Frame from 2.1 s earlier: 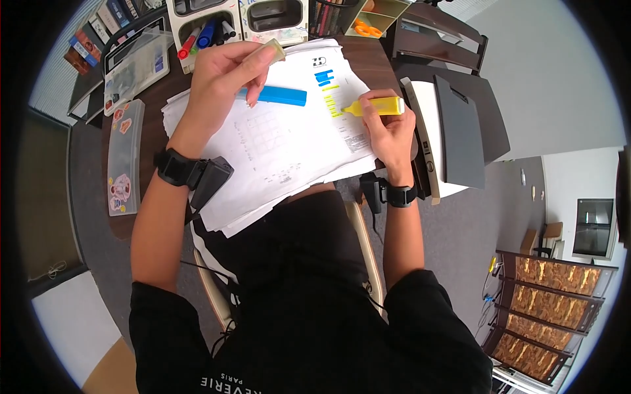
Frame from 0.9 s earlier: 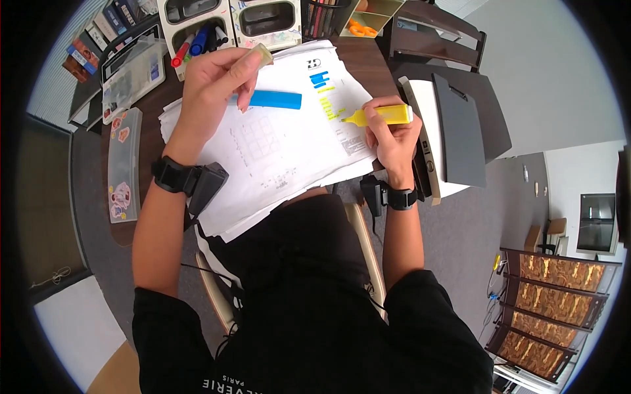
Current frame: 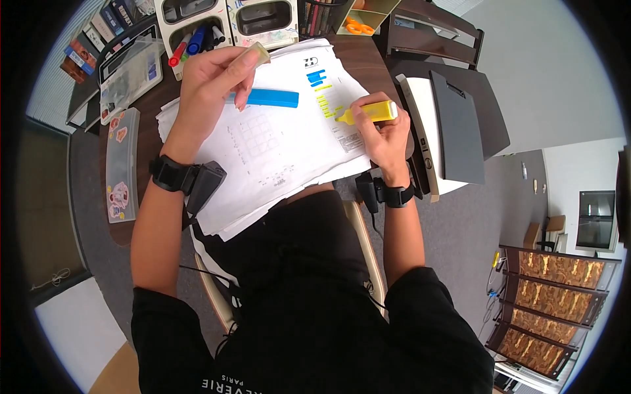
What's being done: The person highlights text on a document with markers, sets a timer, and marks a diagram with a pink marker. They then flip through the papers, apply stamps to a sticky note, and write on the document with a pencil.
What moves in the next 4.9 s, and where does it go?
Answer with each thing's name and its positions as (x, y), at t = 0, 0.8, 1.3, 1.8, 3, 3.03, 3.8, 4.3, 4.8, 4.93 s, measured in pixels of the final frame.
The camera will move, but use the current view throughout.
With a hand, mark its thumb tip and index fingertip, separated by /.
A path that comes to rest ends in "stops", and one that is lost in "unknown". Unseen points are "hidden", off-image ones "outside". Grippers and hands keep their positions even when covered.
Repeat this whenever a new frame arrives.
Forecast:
yellow highlighter: (370, 112) (381, 120) (371, 121) (369, 120) (373, 123) (373, 123) (376, 119) (389, 132) (380, 134) (377, 134)
right hand: (356, 110)/(355, 110) (367, 116)/(364, 113) (356, 120)/(355, 116) (353, 118)/(354, 117) (357, 120)/(356, 119) (356, 120)/(355, 120) (361, 116)/(361, 115) (378, 123)/(373, 122) (365, 129)/(363, 129) (363, 131)/(362, 130)

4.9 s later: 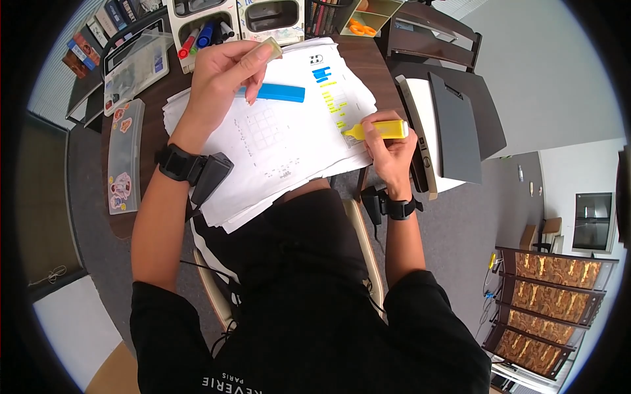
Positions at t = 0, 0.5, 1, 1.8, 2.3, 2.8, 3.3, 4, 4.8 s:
yellow highlighter: (380, 130) (376, 127) (382, 124) (382, 130) (376, 131) (388, 125) (392, 124) (381, 133) (391, 126)
left hand: (266, 47)/(270, 67) (264, 46)/(273, 63) (261, 46)/(271, 64) (261, 46)/(272, 61) (261, 46)/(273, 61) (255, 46)/(272, 54) stops
right hand: (366, 127)/(364, 126) (361, 125)/(360, 124) (367, 121)/(369, 121) (367, 126)/(365, 125) (362, 129)/(363, 127) (373, 123)/(373, 121) (379, 121)/(379, 119) (366, 130)/(365, 128) (376, 122)/(377, 121)

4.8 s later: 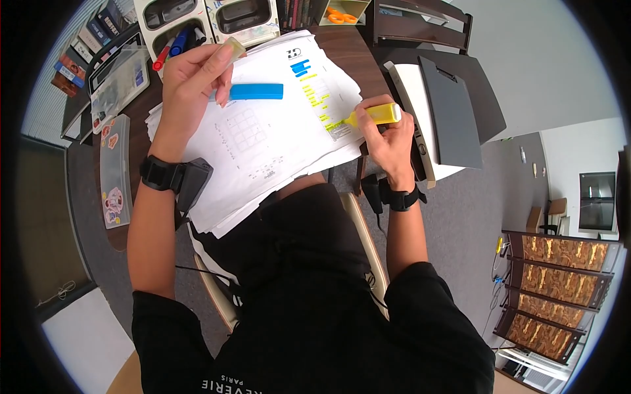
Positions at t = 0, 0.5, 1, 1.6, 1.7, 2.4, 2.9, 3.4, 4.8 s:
yellow highlighter: (376, 115) (385, 115) (383, 117) (365, 124) (364, 124) (379, 115) (379, 122) (367, 124) (380, 116)
right hand: (359, 113)/(360, 111) (369, 112)/(367, 110) (368, 114)/(366, 111) (349, 123)/(349, 120) (349, 123)/(349, 120) (363, 114)/(363, 112) (364, 120)/(363, 118) (351, 123)/(351, 121) (364, 114)/(366, 112)

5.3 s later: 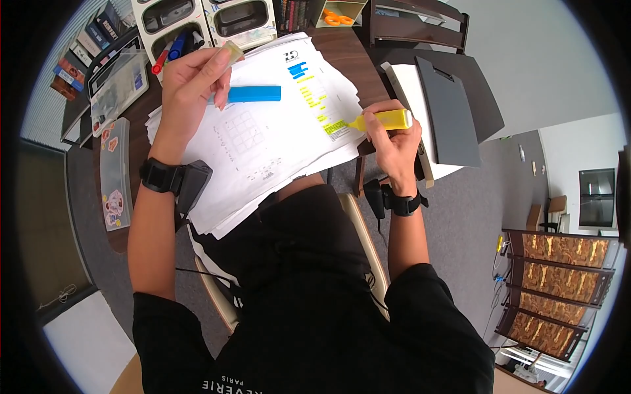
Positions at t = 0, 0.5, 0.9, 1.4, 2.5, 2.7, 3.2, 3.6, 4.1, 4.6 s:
yellow highlighter: (384, 120) (366, 127) (362, 129) (376, 122) (345, 92) (319, 99) (309, 98) (297, 74) (309, 81) (292, 78)
translucent yellow highlighter cap: (232, 52) (231, 52) (231, 52) (231, 52) (273, 94) (277, 102) (271, 100) (259, 80) (292, 65) (284, 64)
blue highlighter: (246, 94) (246, 94) (246, 94) (246, 94) (246, 94) (246, 94) (246, 94) (246, 94) (243, 96) (248, 59)
left hand: (218, 55)/(239, 57) (218, 53)/(239, 56) (219, 53)/(238, 59) (217, 54)/(239, 56) (270, 102)/(280, 91) (273, 107)/(285, 97) (273, 108)/(282, 97) (261, 88)/(269, 69) (245, 106)/(253, 83) (250, 80)/(250, 38)
right hand: (367, 118)/(367, 115) (349, 125)/(350, 122) (346, 128)/(346, 126) (361, 119)/(362, 117) (348, 92)/(343, 81) (318, 103)/(318, 85) (300, 103)/(307, 93) (299, 82)/(305, 72) (331, 91)/(328, 64) outside

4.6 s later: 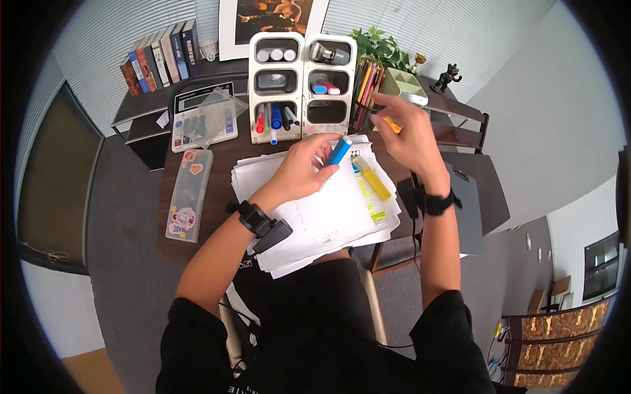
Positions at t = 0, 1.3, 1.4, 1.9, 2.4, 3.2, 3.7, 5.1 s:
blue highlighter: (337, 154) (317, 177) (316, 178) (318, 182) (320, 176) (319, 167) (318, 162) (291, 143)
blue highlighter: (319, 89) (343, 149) (334, 156) (351, 153) (369, 172) (374, 167) (339, 162) (307, 128)
pink highlighter: (332, 90) (332, 140) (336, 144) (327, 160) (335, 171) (335, 163) (327, 159) (339, 121)
left hand: (333, 168)/(340, 137) (335, 150)/(346, 162) (333, 147)/(346, 160) (346, 160)/(346, 166) (352, 193)/(350, 182) (352, 182)/(348, 171) (346, 187)/(343, 169) (316, 130)/(319, 140)
right hand: (377, 119)/(376, 98) (353, 184)/(358, 165) (347, 190)/(352, 171) (355, 186)/(367, 168) (385, 181)/(375, 168) (388, 165)/(390, 150) (335, 167)/(336, 138) (366, 120)/(359, 116)

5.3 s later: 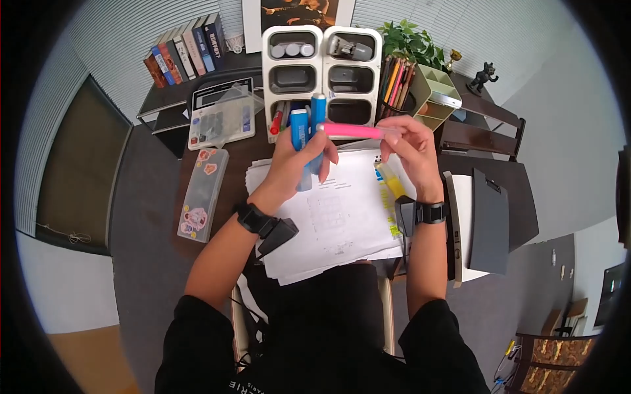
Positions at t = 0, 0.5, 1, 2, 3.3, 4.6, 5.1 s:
blue highlighter: (301, 143) (298, 145) (297, 143) (336, 156) (368, 100) (329, 115) (329, 115)
blue highlighter: (317, 123) (313, 127) (310, 125) (342, 133) (367, 93) (326, 107) (326, 107)
pink highlighter: (359, 132) (366, 138) (359, 137) (353, 149) (367, 110) (342, 113) (342, 113)
left hand: (322, 130)/(331, 132) (330, 137)/(331, 127) (332, 138)/(329, 123) (354, 161)/(352, 147) (354, 162)/(354, 146) (348, 159)/(351, 161) (348, 158)/(351, 160)
right hand: (386, 135)/(380, 124) (386, 143)/(381, 129) (374, 150)/(368, 135) (392, 124)/(381, 127) (371, 79)/(386, 87) (409, 80)/(417, 72) (389, 67)/(411, 76)

